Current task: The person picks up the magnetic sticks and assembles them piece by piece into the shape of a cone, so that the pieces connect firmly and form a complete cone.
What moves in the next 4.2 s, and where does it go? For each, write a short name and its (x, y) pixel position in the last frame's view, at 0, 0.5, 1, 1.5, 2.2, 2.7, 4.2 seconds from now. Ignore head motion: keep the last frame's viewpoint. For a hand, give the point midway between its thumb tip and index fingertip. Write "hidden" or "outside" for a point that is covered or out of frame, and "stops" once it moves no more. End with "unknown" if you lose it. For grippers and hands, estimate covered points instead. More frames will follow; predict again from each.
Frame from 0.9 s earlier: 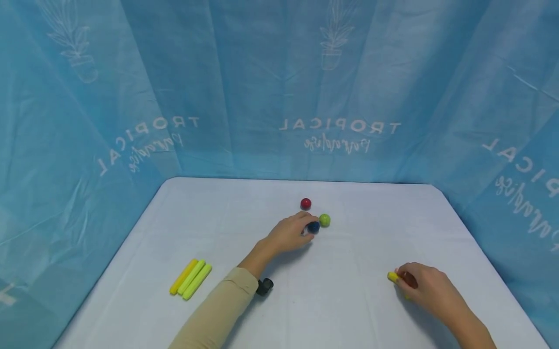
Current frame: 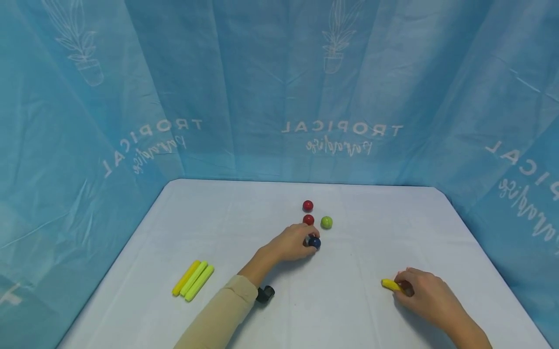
dark blue magnetic ball: (314, 242) (314, 245) (313, 248) (317, 253) (320, 257) stops
yellow curved magnetic stick: (394, 286) (389, 276) (380, 272) (370, 268) (356, 265) (348, 265) (334, 270)
left hand: (310, 243) (310, 245) (308, 248) (312, 254) (315, 257) stops
right hand: (388, 288) (384, 278) (373, 272) (364, 269) (349, 266) (342, 263) (328, 264)

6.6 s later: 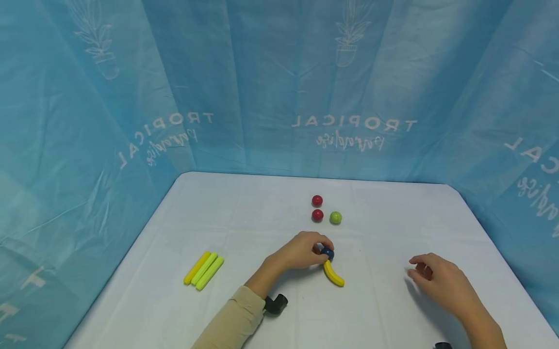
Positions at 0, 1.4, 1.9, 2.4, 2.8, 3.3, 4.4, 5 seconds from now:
peach curved magnetic stick: hidden (400, 271) (389, 264) (378, 259) (367, 256) (354, 250) (345, 248) (340, 245)
right hand: (401, 267) (387, 268) (375, 262) (368, 259) (356, 256) (343, 251) (337, 249) (334, 247)

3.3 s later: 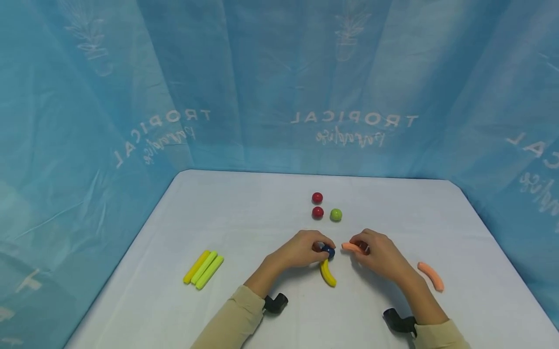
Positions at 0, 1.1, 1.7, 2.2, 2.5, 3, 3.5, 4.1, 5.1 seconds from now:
dark blue magnetic ball: (329, 252) (328, 252) (323, 250) (319, 260) (314, 262) hidden hidden hidden hidden
yellow curved magnetic stick: (327, 274) (329, 275) (328, 276) (325, 277) (321, 278) (315, 275) stops
peach curved magnetic stick: (355, 248) (346, 246) (341, 243) (332, 244) (326, 245) (320, 241) stops
green magnetic ball: (336, 215) (336, 215) (336, 215) (336, 215) (336, 215) (336, 215) (336, 215) (338, 217) (342, 236)
left hand: (324, 251) (324, 252) (325, 247) (323, 246) (320, 246) (315, 242) stops
right hand: (343, 249) (337, 247) (335, 245) (326, 244) (321, 244) (327, 234) (335, 216) (330, 215) (334, 236)

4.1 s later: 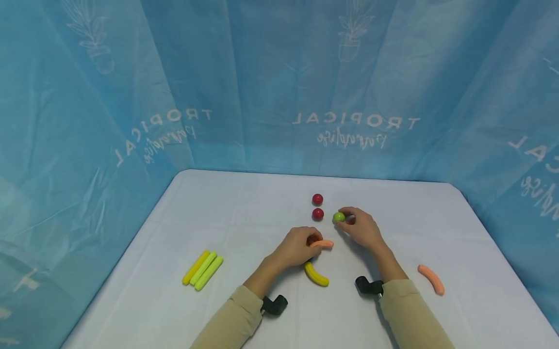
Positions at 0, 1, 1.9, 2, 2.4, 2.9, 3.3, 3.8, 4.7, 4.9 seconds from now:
yellow curved magnetic stick: (314, 276) (314, 277) (318, 276) (319, 276) (319, 274) (320, 269) (327, 268) (321, 265) stops
peach curved magnetic stick: (321, 244) (320, 245) (319, 243) (319, 244) (316, 241) (313, 237) stops
green magnetic ball: (339, 218) (343, 237) (338, 245) (338, 244) (333, 241) (327, 235) (324, 232) stops
left hand: (316, 243) (315, 245) (315, 243) (315, 243) (313, 240) (318, 242) (320, 262) (313, 265) stops
right hand: (331, 217) (334, 238) (331, 246) (330, 245) (326, 241) (320, 234) (318, 232) (315, 231) (311, 210) (310, 212)

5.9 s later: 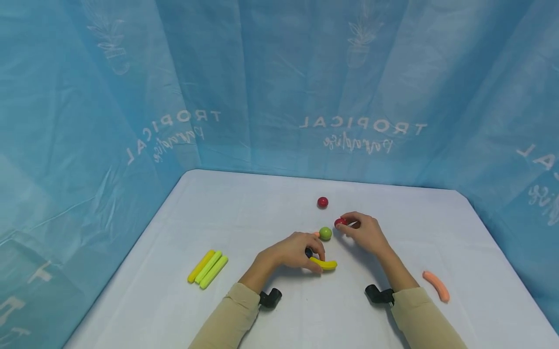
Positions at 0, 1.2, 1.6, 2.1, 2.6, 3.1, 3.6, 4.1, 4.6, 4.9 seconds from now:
red magnetic ball: (340, 224) (340, 245) (340, 251) (339, 254) (338, 255) (338, 256) (338, 258) (337, 262) (335, 264) (335, 267)
left hand: (317, 266) (315, 266) (314, 266) (314, 266) (314, 265) (315, 265) (311, 240) (307, 239) stops
right hand: (332, 221) (332, 245) (332, 250) (332, 253) (331, 255) (329, 256) (328, 257) (326, 261) (330, 264) (338, 264)

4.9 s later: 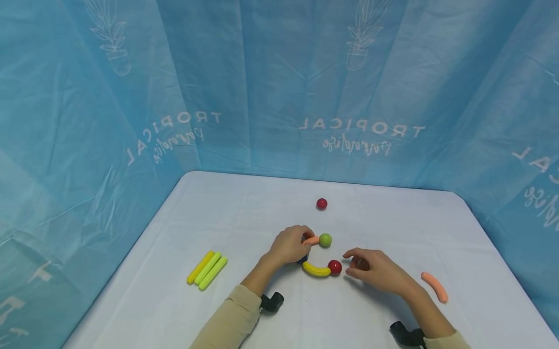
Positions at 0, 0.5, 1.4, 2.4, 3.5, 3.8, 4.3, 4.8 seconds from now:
peach curved magnetic stick: (437, 285) (437, 285) (437, 285) (437, 285) (422, 280) (419, 276) (410, 270) (401, 267)
right hand: (337, 265) (351, 263) (383, 258) (415, 270) (403, 269) (399, 265) (392, 261) (383, 259)

